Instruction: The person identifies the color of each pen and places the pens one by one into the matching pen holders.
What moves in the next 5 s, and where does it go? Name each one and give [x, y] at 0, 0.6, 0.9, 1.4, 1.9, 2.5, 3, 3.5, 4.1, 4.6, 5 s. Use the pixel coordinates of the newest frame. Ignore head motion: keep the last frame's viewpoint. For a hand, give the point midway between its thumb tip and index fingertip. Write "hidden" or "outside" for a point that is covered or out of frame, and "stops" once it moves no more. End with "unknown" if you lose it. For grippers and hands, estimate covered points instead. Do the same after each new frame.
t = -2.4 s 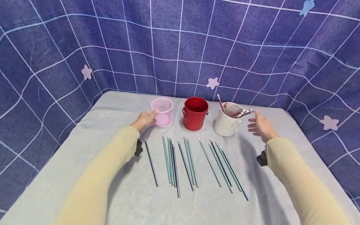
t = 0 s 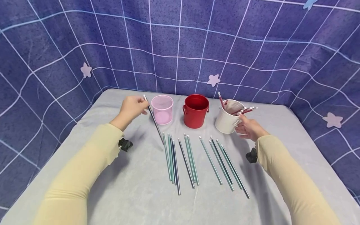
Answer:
dark blue pencil: [154, 121] [157, 87] [170, 92] [187, 100] [188, 105] stops
left hand: [143, 105] [138, 79] [154, 85] [176, 92] [180, 101] [185, 106] [180, 120] [170, 140] [168, 145] stops

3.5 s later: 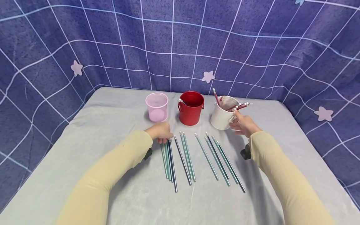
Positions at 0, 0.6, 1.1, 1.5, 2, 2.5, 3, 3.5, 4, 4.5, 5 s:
dark blue pencil: [173, 166] [173, 166] [172, 166] [171, 167] [157, 162] [161, 156] [165, 147] [174, 111] [169, 81] [164, 67] [169, 76]
left hand: [165, 138] [164, 143] [165, 145] [165, 145] [163, 139] [164, 136] [164, 122] [160, 93] [148, 68] [142, 52] [152, 60]

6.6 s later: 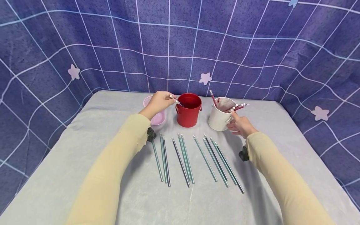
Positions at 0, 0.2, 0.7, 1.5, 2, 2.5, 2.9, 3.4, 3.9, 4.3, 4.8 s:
dark blue pencil: [181, 162] [181, 162] [181, 162] [181, 162] [181, 165] [173, 166] [177, 154] [178, 146] [179, 131] [177, 120] [173, 102]
left hand: [172, 100] [172, 101] [165, 111] [169, 143] [169, 145] [170, 146] [175, 136] [176, 128] [170, 112] [165, 103] [158, 88]

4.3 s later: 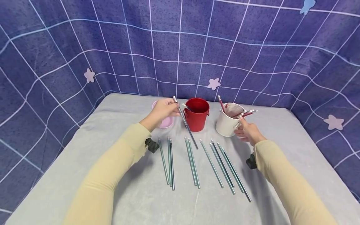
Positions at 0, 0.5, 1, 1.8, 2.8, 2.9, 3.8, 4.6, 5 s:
dark blue pencil: [186, 123] [182, 105] [175, 94] [184, 103] [191, 109] [191, 109] [195, 111] stops
left hand: [174, 106] [167, 91] [159, 83] [175, 96] [186, 105] [186, 105] [185, 123] [167, 143] [165, 145]

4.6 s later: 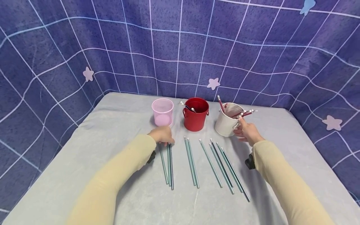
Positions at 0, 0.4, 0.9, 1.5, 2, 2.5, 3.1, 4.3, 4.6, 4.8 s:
dark blue pencil: [172, 164] [172, 164] [170, 166] [165, 159] [174, 146] [177, 127] [177, 104] [184, 104] [187, 107] [188, 108]
left hand: [166, 143] [164, 145] [165, 145] [169, 141] [172, 125] [170, 106] [164, 88] [174, 96] [180, 103] [180, 104]

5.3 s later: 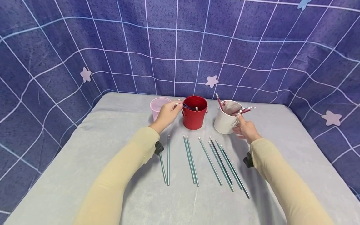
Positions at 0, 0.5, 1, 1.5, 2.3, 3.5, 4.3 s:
dark blue pencil: [221, 161] [221, 161] [221, 161] [221, 161] [221, 161] [214, 162] [208, 150]
left hand: [178, 103] [180, 108] [189, 122] [210, 138] [215, 158] [209, 163] [210, 153]

